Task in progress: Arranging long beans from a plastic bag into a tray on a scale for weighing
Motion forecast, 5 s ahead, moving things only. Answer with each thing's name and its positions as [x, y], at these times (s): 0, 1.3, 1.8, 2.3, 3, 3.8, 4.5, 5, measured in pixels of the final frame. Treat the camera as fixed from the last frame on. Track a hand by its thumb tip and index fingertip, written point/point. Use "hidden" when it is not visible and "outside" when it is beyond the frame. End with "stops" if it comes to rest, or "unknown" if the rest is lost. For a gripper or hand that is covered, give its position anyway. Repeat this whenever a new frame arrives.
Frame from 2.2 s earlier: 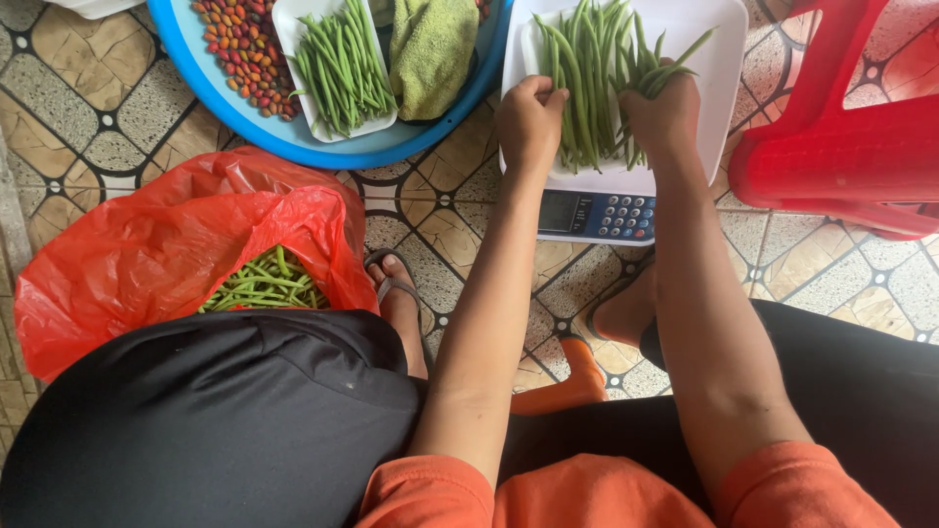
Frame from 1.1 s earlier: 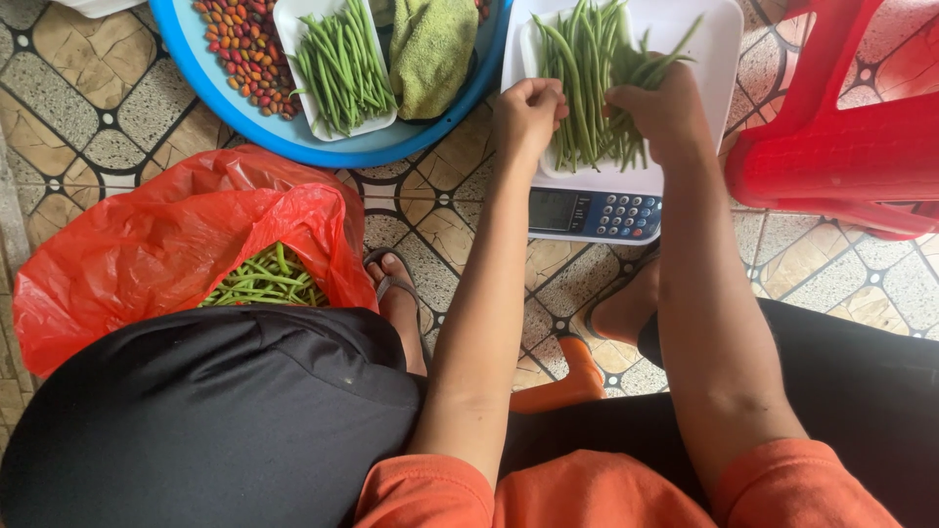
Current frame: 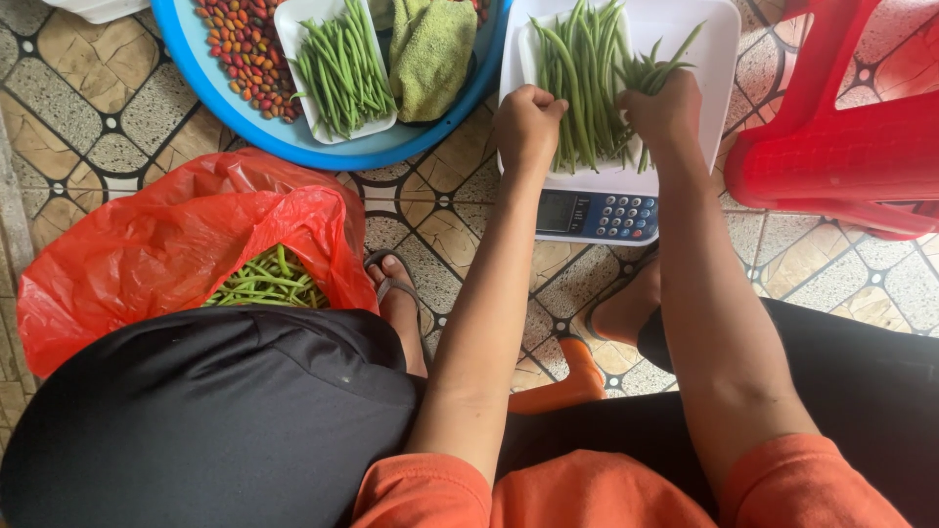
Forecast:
bunch of green beans: [648, 79] [594, 61] [585, 75] [619, 82] [634, 76] [649, 66] [664, 59] [642, 86]
single green bean: hidden hidden [598, 31] [562, 56] hidden hidden hidden hidden
left hand: [563, 101]/[556, 108] [570, 22]/[553, 11] [607, 45]/[587, 56] outside [556, 73]/[556, 83] [564, 77]/[555, 83] [605, 95]/[601, 95] [553, 85]/[556, 93]
right hand: [620, 100]/[628, 94] [580, 102]/[570, 91] [573, 115]/[578, 111] [608, 93]/[601, 86] [627, 91]/[625, 92] [636, 70]/[634, 72] [639, 51]/[639, 44] [621, 107]/[632, 111]

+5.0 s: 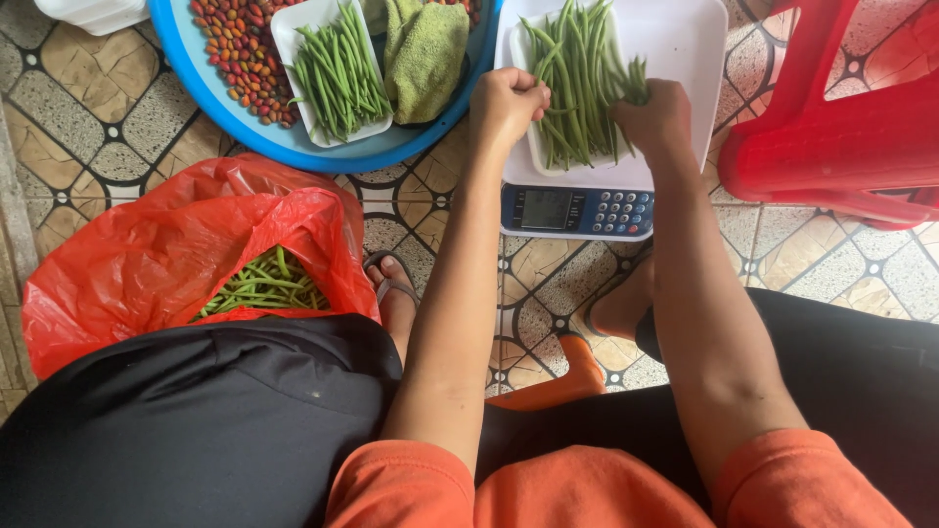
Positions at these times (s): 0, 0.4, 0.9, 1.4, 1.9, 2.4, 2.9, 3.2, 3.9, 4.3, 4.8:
bunch of green beans: [634, 88] [638, 69] [631, 80] [637, 68] [610, 83] hidden hidden hidden hidden hidden hidden
left hand: [545, 90]/[548, 98] [543, 89]/[545, 99] [548, 93]/[537, 100] [561, 105]/[552, 116] [561, 103]/[549, 114] [608, 115]/[592, 117] [591, 120]/[598, 130] [591, 129]/[602, 141] [592, 45]/[588, 58] [561, 66]/[557, 59] [572, 99]/[561, 107]
right hand: [613, 109]/[624, 114] [615, 81]/[625, 93] [618, 98]/[628, 106] [619, 82]/[620, 76] [618, 89]/[617, 75] [624, 98]/[622, 88] [628, 93]/[622, 78] [628, 92]/[625, 81] [647, 43]/[645, 31] [589, 52]/[594, 57] [625, 88]/[626, 91]

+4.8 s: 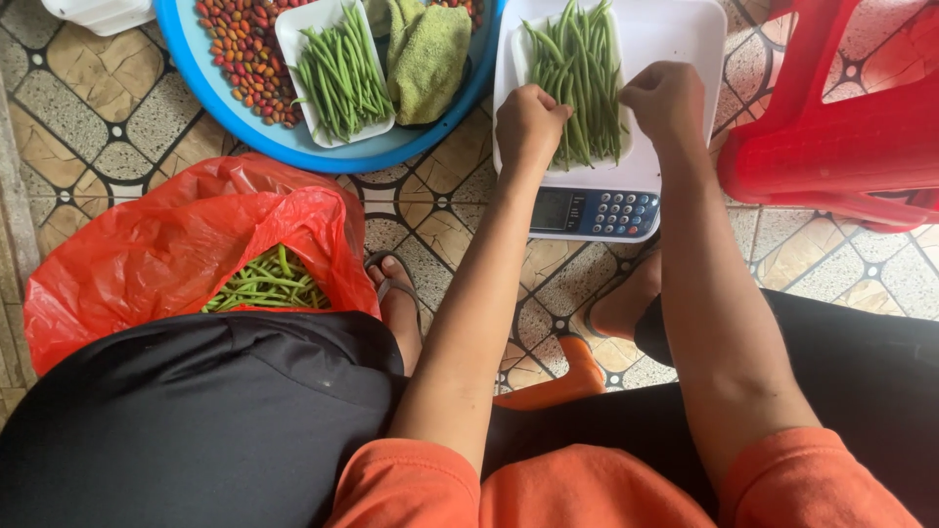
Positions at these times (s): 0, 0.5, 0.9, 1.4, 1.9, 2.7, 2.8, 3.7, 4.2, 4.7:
left hand: [569, 105]/[558, 112] [563, 103]/[557, 114] [560, 111]/[554, 114] [558, 106]/[550, 111] [555, 105]/[549, 112] [552, 105]/[548, 112] [551, 105]/[549, 112] [511, 105]/[508, 116] [518, 100]/[518, 118] [528, 83]/[533, 102]
right hand: [621, 94]/[622, 97] [623, 110]/[625, 115] [596, 115]/[592, 125] [619, 109]/[621, 116] [620, 104]/[620, 103] [637, 83]/[630, 75] [635, 90]/[629, 86] [626, 94]/[624, 99] [621, 99]/[620, 102] [636, 101]/[627, 99]

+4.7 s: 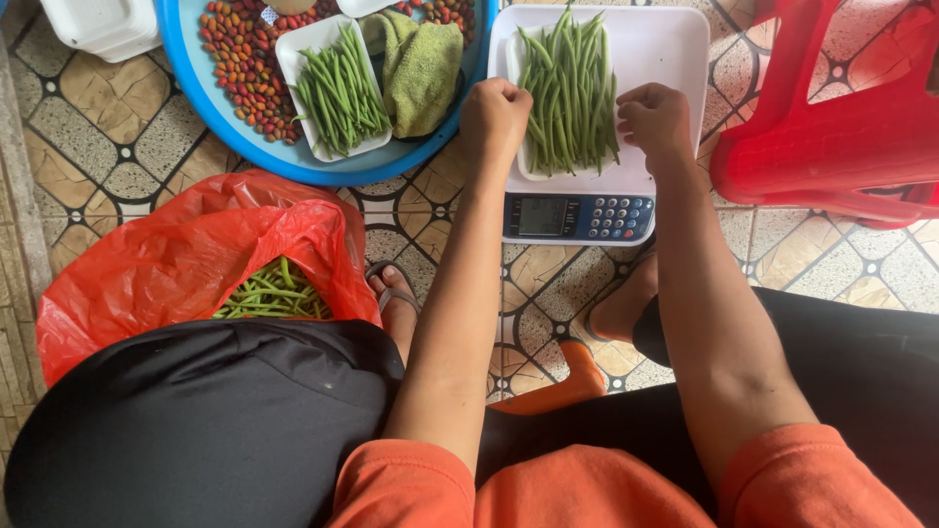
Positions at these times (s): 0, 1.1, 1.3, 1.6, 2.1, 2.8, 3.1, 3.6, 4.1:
left hand: [519, 96]/[524, 114] [531, 111]/[528, 113] [531, 110]/[529, 114] [510, 108]/[516, 115] [509, 109]/[512, 118] [436, 76]/[442, 67] [404, 93]/[408, 86] [345, 149]/[350, 140] [373, 96]/[330, 100]
right hand: [625, 109]/[616, 108] [607, 100]/[609, 109] [613, 98]/[616, 109] [629, 107]/[620, 111] [616, 123]/[610, 126] [683, 64]/[667, 60] [653, 57]/[633, 51] [439, 147]/[428, 149] [420, 166]/[415, 176]

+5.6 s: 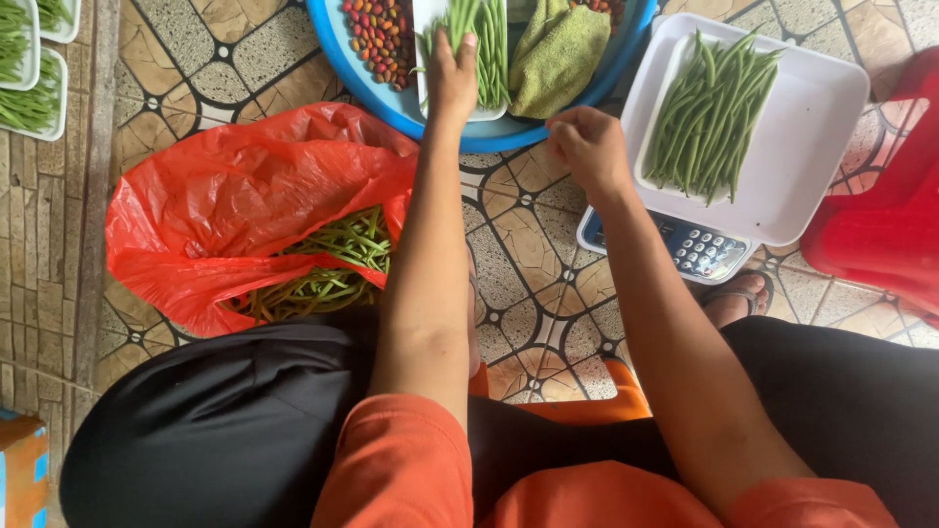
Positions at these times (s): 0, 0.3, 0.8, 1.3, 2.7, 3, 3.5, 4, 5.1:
bunch of green beans: [458, 26] [576, 49] [660, 96] [667, 109] [785, 136] [736, 147] [758, 134] [739, 119] [739, 111]
left hand: [468, 33]/[442, 26] [576, 80]/[583, 60] [585, 129]/[613, 137] [560, 103]/[620, 102] [694, 128]/[694, 120] [710, 142]/[702, 142] [676, 105]/[669, 96] [678, 102]/[673, 98] [722, 98]/[721, 93]
right hand: [561, 131]/[548, 136] [587, 80]/[576, 68] [653, 81]/[641, 68] [645, 109]/[636, 89] [759, 134]/[756, 128] [712, 155]/[707, 153] [747, 135]/[742, 137] [731, 127]/[727, 126] [735, 119]/[725, 109]

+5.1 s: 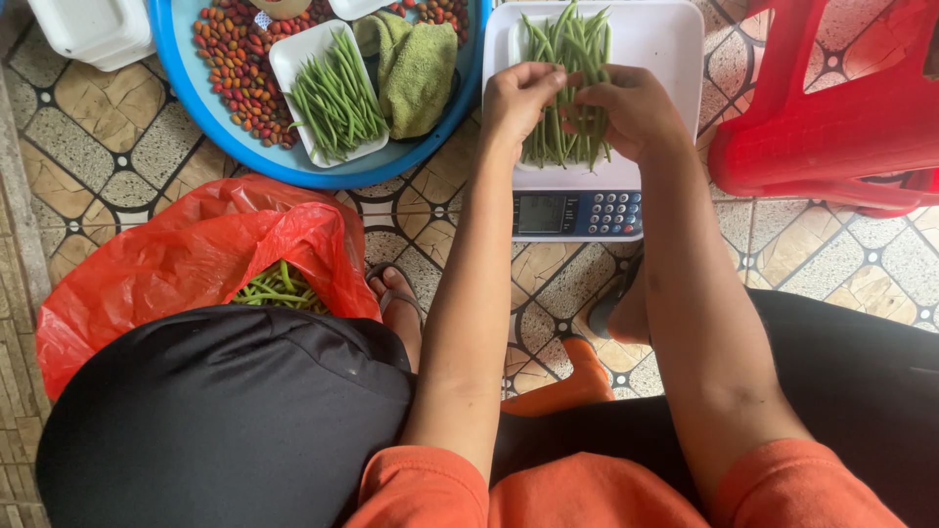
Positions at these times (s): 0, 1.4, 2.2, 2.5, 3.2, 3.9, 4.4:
single green bean: hidden hidden hidden [561, 78] [631, 77] [623, 64] [582, 81]
left hand: [562, 78]/[562, 73] [541, 72]/[538, 67] [534, 88]/[529, 90] [527, 91]/[526, 99] [519, 68]/[520, 73] [587, 94]/[586, 93] [562, 81]/[552, 90]
right hand: [578, 94]/[569, 86] [565, 77]/[591, 96] [554, 91]/[565, 98] [557, 80]/[571, 93] [630, 59]/[623, 58] [635, 41]/[637, 31] [592, 94]/[582, 99]

